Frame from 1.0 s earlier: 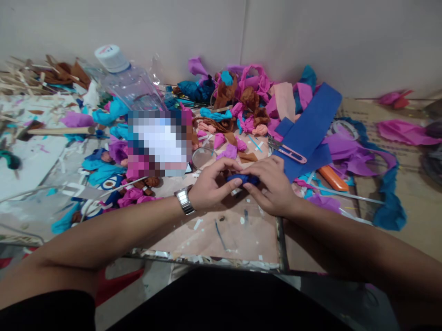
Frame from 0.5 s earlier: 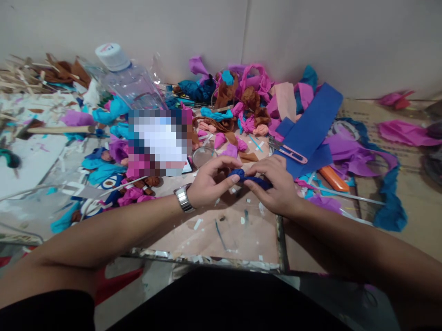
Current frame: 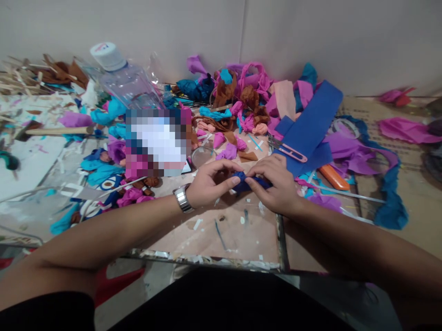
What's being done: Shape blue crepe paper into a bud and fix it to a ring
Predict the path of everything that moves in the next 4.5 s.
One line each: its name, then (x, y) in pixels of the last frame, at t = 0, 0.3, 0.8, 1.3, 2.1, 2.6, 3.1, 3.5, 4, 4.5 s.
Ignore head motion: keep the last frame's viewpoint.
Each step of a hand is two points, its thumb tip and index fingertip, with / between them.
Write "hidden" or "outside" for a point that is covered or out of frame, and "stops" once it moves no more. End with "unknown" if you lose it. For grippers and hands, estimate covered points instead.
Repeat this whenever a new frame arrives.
left hand: (242, 182)/(242, 172) (244, 185)/(244, 172) (241, 179)/(240, 169) (241, 180)/(239, 167) (241, 181)/(242, 160) (236, 168)/(228, 172) (233, 169)/(229, 166) (244, 185)/(241, 169) (240, 176)/(238, 167) (241, 180)/(240, 170)
right hand: (245, 179)/(249, 178) (246, 179)/(248, 179) (244, 179)/(248, 178) (244, 179)/(247, 176) (245, 181)/(238, 170) (254, 173)/(254, 161) (252, 175)/(250, 165) (243, 184)/(237, 173) (243, 182)/(246, 177) (245, 181)/(248, 180)

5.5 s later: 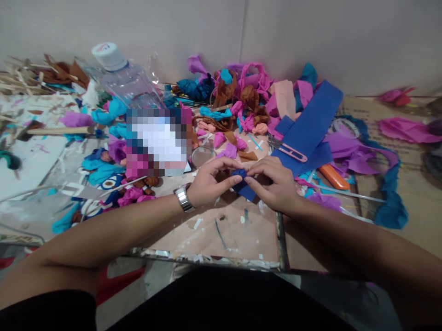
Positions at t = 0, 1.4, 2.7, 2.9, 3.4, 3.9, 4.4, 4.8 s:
small blue crepe paper bud: (243, 184) (246, 172) (241, 184) (240, 186) (242, 185) (240, 182) stops
left hand: (243, 181)/(241, 169) (238, 168)/(228, 175) (244, 185)/(242, 163) (242, 180)/(243, 164) (244, 183)/(240, 168) (242, 177)/(240, 165) (242, 176)/(240, 167) (240, 172)/(236, 164)
right hand: (245, 179)/(248, 178) (252, 172)/(252, 161) (244, 181)/(241, 167) (243, 183)/(243, 163) (245, 181)/(243, 170) (243, 181)/(242, 170) (244, 178)/(245, 176) (243, 182)/(245, 167)

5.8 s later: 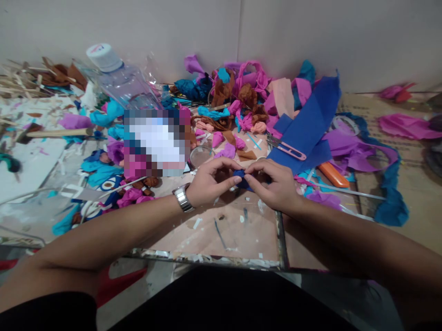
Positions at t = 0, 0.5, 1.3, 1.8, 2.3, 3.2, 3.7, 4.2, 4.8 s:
small blue crepe paper bud: (241, 178) (241, 177) (241, 179) (238, 182) (239, 184) (238, 181) (237, 181) (237, 182) (241, 167)
left hand: (242, 180)/(240, 170) (242, 180)/(240, 169) (241, 180)/(241, 170) (241, 177)/(239, 167) (242, 178)/(240, 170) (240, 180)/(243, 159) (240, 182)/(246, 154) (240, 182)/(246, 156) (235, 168)/(223, 168)
right hand: (245, 177)/(246, 175) (248, 175)/(246, 173) (244, 177)/(248, 177) (240, 185)/(244, 174) (242, 181)/(244, 179) (242, 178)/(246, 177) (240, 181)/(241, 168) (241, 182)/(234, 170) (248, 172)/(246, 159)

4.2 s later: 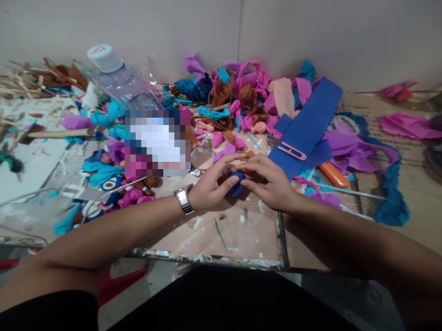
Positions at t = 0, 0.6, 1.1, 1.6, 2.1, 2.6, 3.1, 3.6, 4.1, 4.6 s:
small blue crepe paper bud: (237, 182) (241, 167) (244, 165) (243, 169) (242, 175) (243, 176) (244, 175) (244, 175) (247, 175) (247, 173)
left hand: (240, 182)/(246, 156) (235, 168)/(223, 168) (229, 163)/(224, 163) (242, 180)/(244, 171) (246, 182)/(244, 181) (248, 182)/(240, 190) (246, 182)/(242, 190) (246, 182)/(237, 191) (245, 185)/(239, 193) (244, 182)/(238, 185)
right hand: (241, 182)/(234, 170) (248, 172)/(246, 159) (251, 168)/(248, 155) (248, 171)/(246, 156) (243, 175)/(241, 167) (242, 177)/(241, 169) (243, 178)/(241, 169) (239, 180)/(241, 175) (239, 180)/(242, 179) (239, 178)/(242, 180)

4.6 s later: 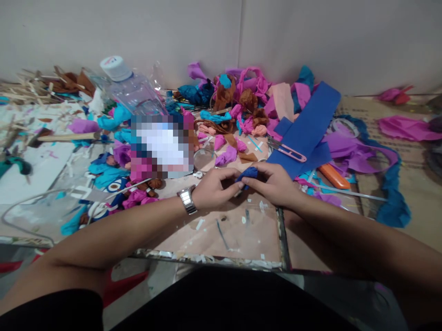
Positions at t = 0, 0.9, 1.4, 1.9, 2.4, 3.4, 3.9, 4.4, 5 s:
small blue crepe paper bud: (249, 175) (240, 175) (236, 175) (236, 177) (237, 179) (240, 182) stops
left hand: (246, 184)/(240, 187) (243, 179)/(239, 179) (245, 181)/(241, 183) (243, 182)/(241, 175) (243, 180)/(242, 182) (243, 183)/(240, 192) (243, 182)/(239, 190) (243, 186)/(239, 192) (242, 186)/(241, 188)

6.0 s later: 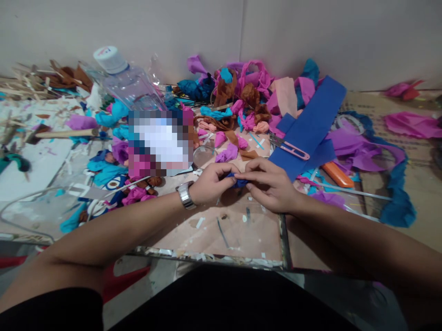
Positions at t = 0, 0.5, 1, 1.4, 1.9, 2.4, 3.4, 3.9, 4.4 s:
left hand: (241, 179)/(240, 183) (239, 178)/(240, 182) (237, 176)/(239, 180) (239, 180)/(241, 180) (242, 181)/(244, 180) (243, 182)/(242, 180) (241, 181)/(242, 173) (240, 181)/(241, 174) (244, 183)/(237, 173)

